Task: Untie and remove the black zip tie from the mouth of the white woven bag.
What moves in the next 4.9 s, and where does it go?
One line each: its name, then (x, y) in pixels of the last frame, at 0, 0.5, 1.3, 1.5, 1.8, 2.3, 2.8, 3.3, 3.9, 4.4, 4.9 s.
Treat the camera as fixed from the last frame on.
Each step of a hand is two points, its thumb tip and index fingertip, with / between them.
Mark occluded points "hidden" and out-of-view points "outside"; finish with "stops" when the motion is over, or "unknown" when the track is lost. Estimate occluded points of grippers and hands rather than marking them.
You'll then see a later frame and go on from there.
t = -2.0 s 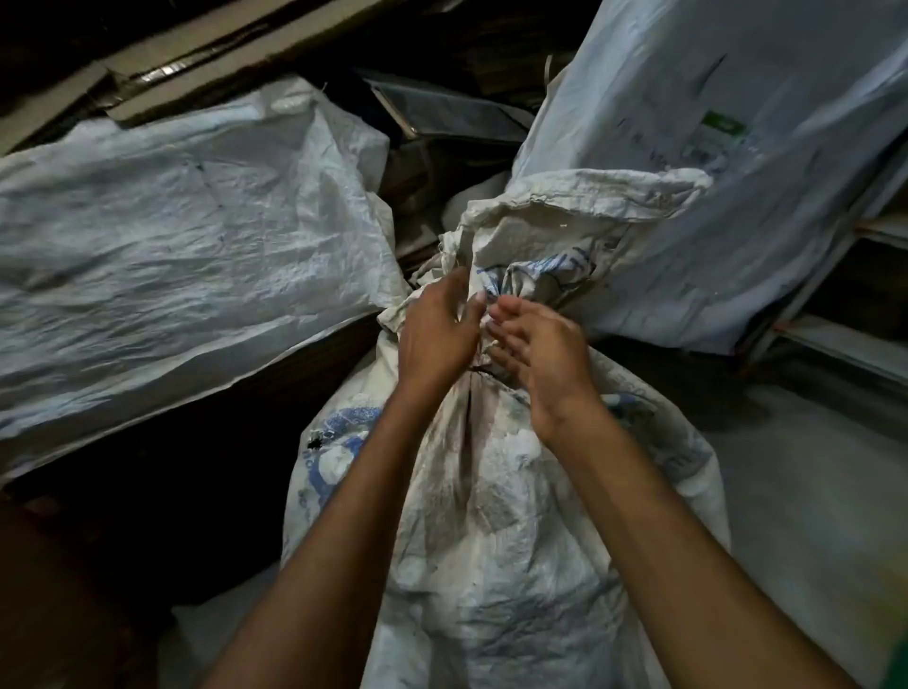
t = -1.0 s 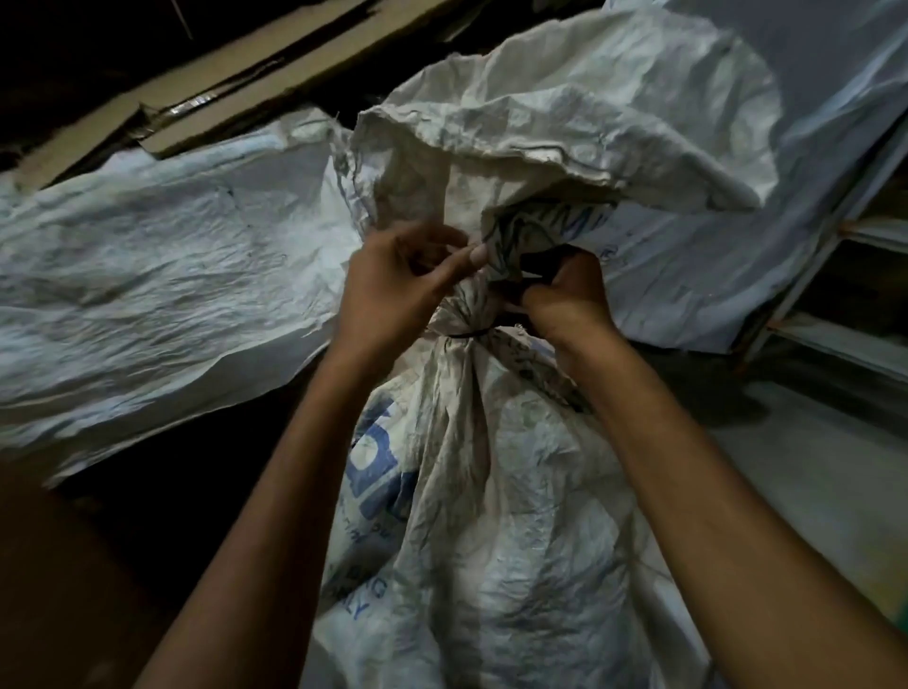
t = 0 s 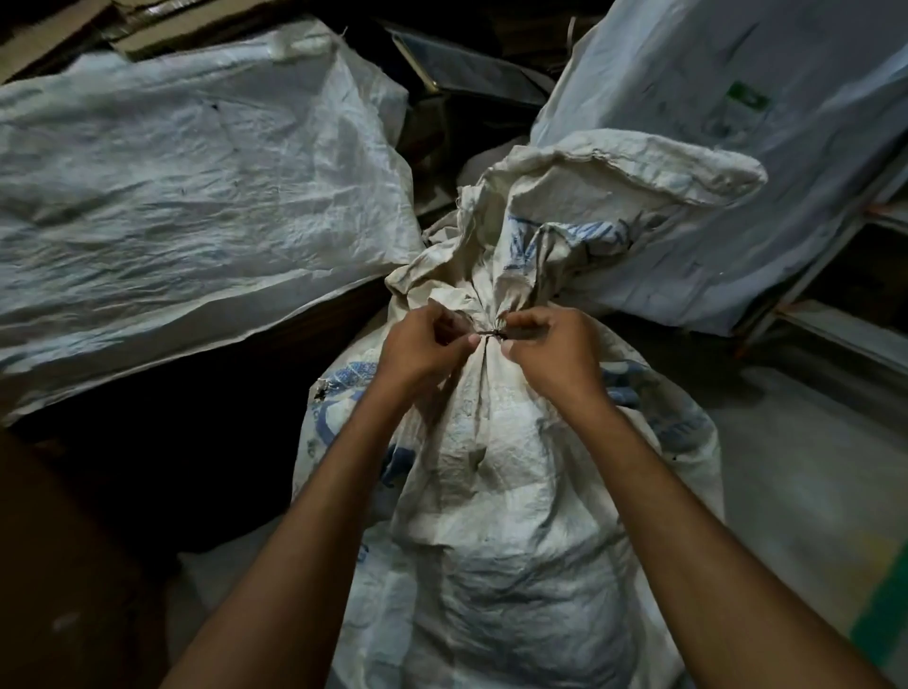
black zip tie: (487, 334) (482, 337) (513, 333) (533, 314) (560, 284) (562, 70) hidden hidden hidden hidden hidden
left hand: (479, 337)/(464, 334) (472, 333)/(477, 326) (481, 317)/(476, 311) (492, 313)/(482, 290) (485, 291)/(490, 270) (453, 79)/(461, 53) unknown
right hand: (504, 340)/(505, 322) (487, 336)/(485, 327) (525, 313)/(518, 313) (559, 294)/(551, 289) (615, 253)/(608, 247) outside unknown

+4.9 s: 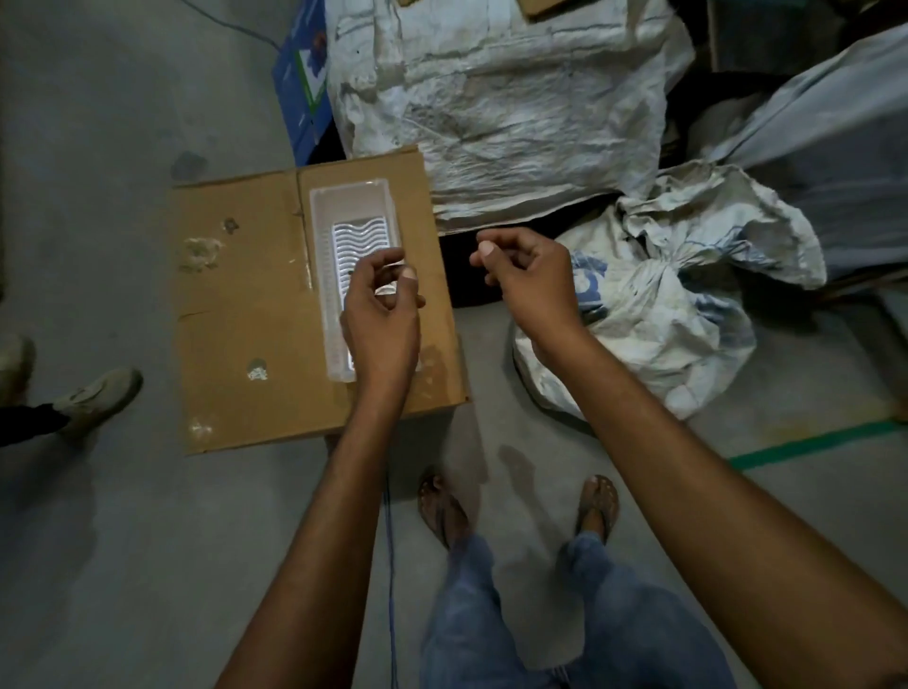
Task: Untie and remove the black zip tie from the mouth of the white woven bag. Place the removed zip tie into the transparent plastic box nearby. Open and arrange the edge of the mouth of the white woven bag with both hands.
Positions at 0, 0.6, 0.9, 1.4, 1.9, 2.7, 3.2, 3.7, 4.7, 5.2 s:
white woven bag with blue print: (664, 305) (664, 305) (664, 305) (664, 305) (668, 297) (733, 291) (779, 274) (772, 322) (868, 319) (872, 319)
left hand: (413, 271)/(409, 256) (708, 274)/(702, 261) (683, 278)/(682, 269) (701, 225)/(699, 207) (694, 222)/(667, 215) (795, 199)/(792, 201) (810, 239)/(791, 242) (830, 261)/(781, 231) outside outside
right hand: (498, 249)/(489, 242) (798, 281)/(795, 276) (758, 282)/(757, 280) (757, 217)/(764, 221) (734, 228)/(743, 231) (866, 208)/(813, 220) (869, 256)/(865, 259) outside outside outside

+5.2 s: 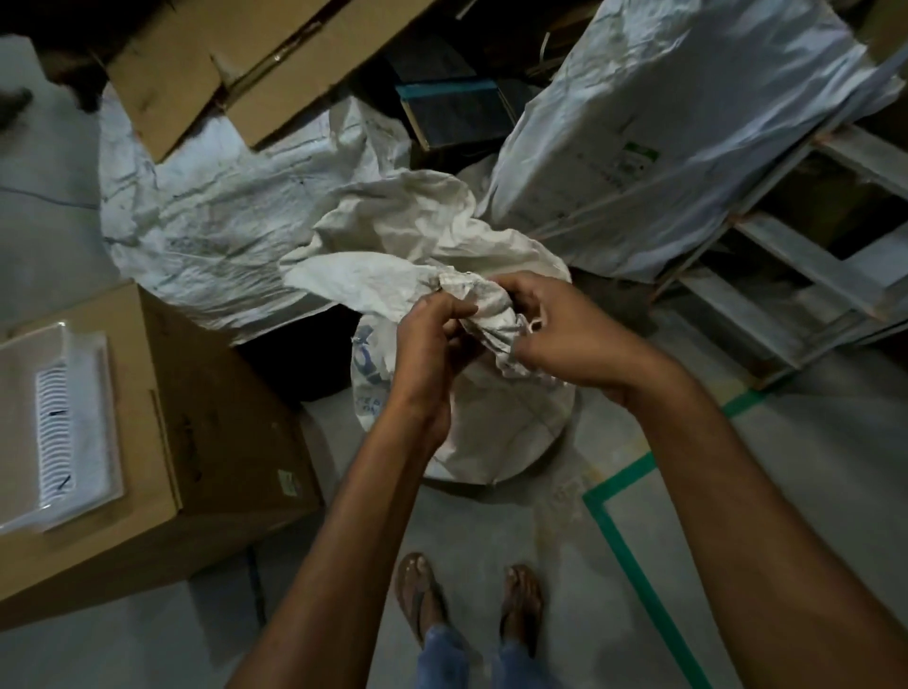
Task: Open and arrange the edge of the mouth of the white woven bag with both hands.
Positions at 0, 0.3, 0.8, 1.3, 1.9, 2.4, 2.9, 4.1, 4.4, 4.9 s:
white woven bag with blue print: (461, 334) (457, 340) (415, 351) (371, 374) (376, 369) (392, 349) (402, 352) (377, 349) (369, 342) (378, 341)
left hand: (469, 308)/(488, 305) (391, 277)/(418, 326) (344, 313)/(350, 312) (294, 329)/(277, 305) (288, 338)/(314, 277) (265, 326)/(248, 255) (349, 293)/(311, 225) (384, 257)/(394, 215) (370, 212)/(383, 203) (403, 203)/(414, 194)
right hand: (501, 349)/(480, 289) (504, 342)/(462, 315) (404, 349)/(393, 323) (353, 358)/(305, 319) (388, 277)/(400, 224) (488, 221)/(464, 194) (471, 196)/(459, 194) (430, 260)/(443, 231) (454, 270)/(492, 267) (504, 241)/(518, 260)

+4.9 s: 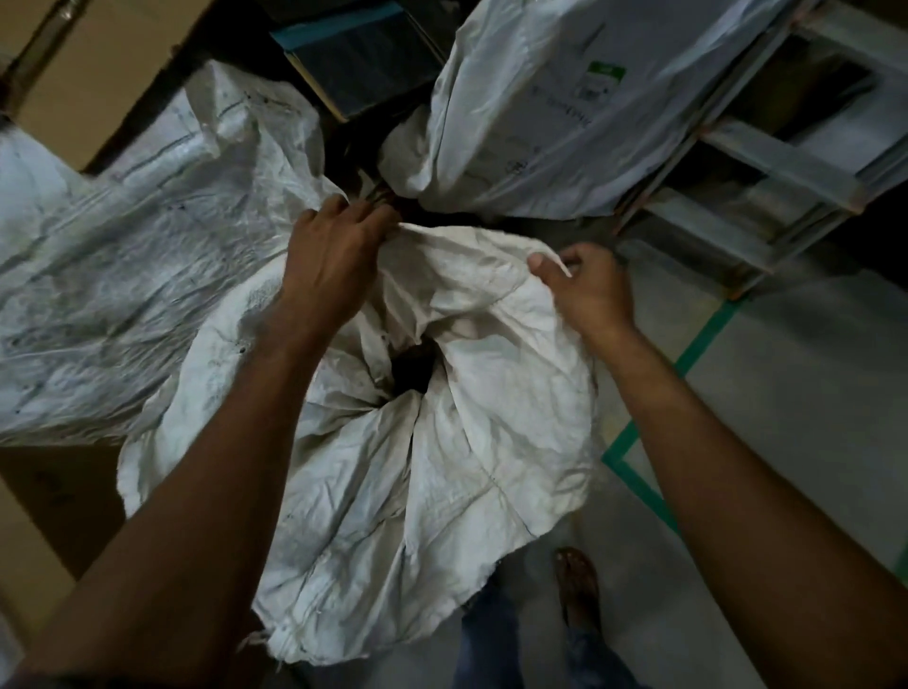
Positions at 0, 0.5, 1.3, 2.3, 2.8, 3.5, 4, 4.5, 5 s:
white woven bag with blue print: (390, 426) (388, 413) (397, 412) (460, 452) (499, 422) (502, 428) (464, 423) (497, 437) (550, 483)
left hand: (371, 230)/(381, 212) (359, 204)/(358, 177) (450, 232)/(453, 208) (416, 554)/(410, 547) (509, 491)/(437, 442) (352, 397)/(286, 462) (323, 453)/(265, 449) (434, 502)/(401, 459) (322, 474)/(270, 507)
right hand: (528, 253)/(547, 272) (521, 378)/(528, 337) (544, 396)/(544, 397) unknown

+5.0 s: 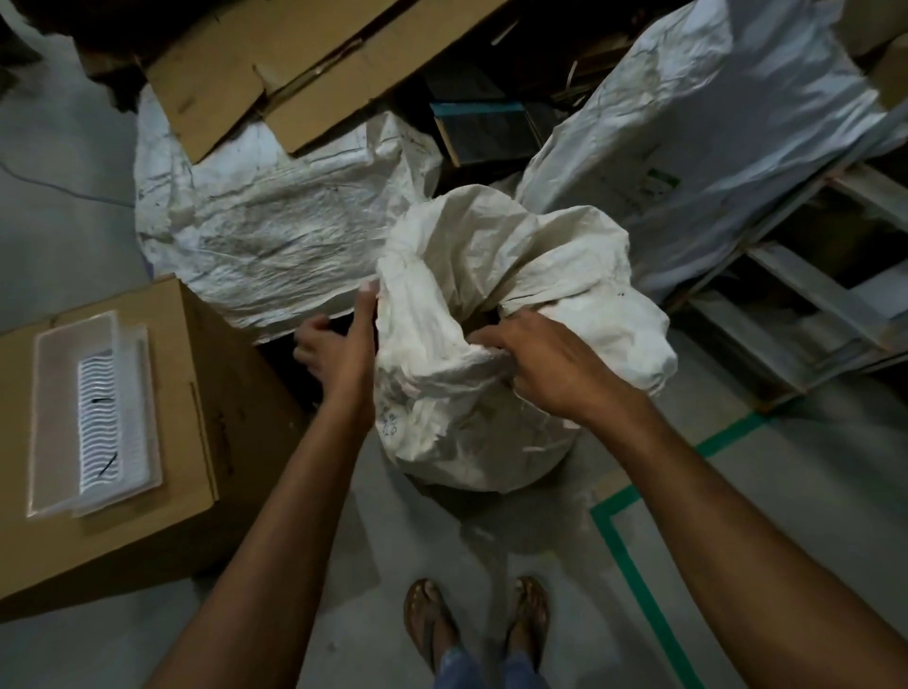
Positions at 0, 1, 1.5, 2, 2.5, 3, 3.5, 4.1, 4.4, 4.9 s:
white woven bag with blue print: (490, 334) (464, 362) (446, 389) (440, 399) (396, 431) (405, 373) (403, 364) (395, 350) (404, 338) (418, 346)
left hand: (374, 284)/(335, 322) (289, 323)/(303, 329) (308, 343)/(326, 339) (290, 348)/(320, 345) (275, 354)/(301, 373) (307, 337)/(277, 323) (248, 313)/(276, 323) (341, 269)/(348, 291) (341, 242)/(353, 262) (362, 247)/(361, 265)
right hand: (517, 364)/(467, 329) (491, 381)/(463, 350) (457, 449)/(454, 379) (480, 456)/(456, 431) (366, 362)/(331, 304) (344, 285)/(373, 269) (395, 246)/(386, 240) (352, 233)/(374, 256) (410, 261)/(412, 253) (425, 240)/(431, 254)

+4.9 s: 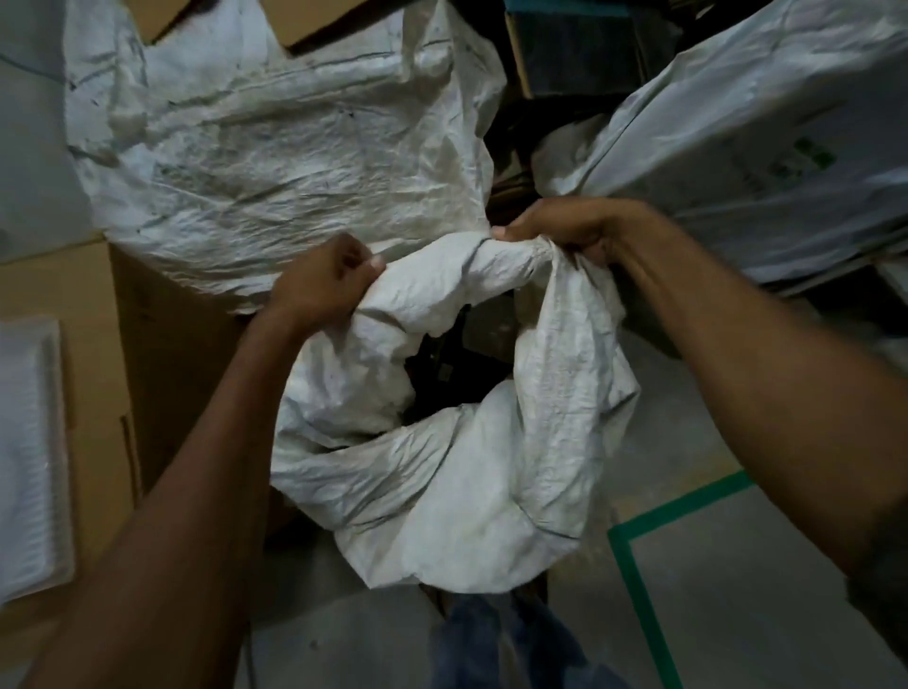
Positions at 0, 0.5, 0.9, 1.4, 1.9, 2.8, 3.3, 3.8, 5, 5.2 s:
white woven bag with blue print: (461, 405) (475, 370) (467, 378) (488, 375) (526, 348) (518, 354) (503, 355) (499, 363) (541, 420) (533, 425)
left hand: (391, 242)/(384, 263) (447, 182)/(447, 205) (425, 175)/(407, 205) (589, 200)/(554, 210) (642, 112)/(604, 131) (444, 352)/(467, 397) (449, 376)/(455, 368) (543, 423)/(529, 402) (430, 469)/(466, 441) (415, 482)/(432, 460)
right hand: (490, 240)/(497, 263) (510, 289)/(534, 300) (610, 259)/(578, 279) (640, 201)/(604, 248) (578, 317)/(580, 333) (622, 329)/(593, 302) (617, 407)/(585, 396) unknown

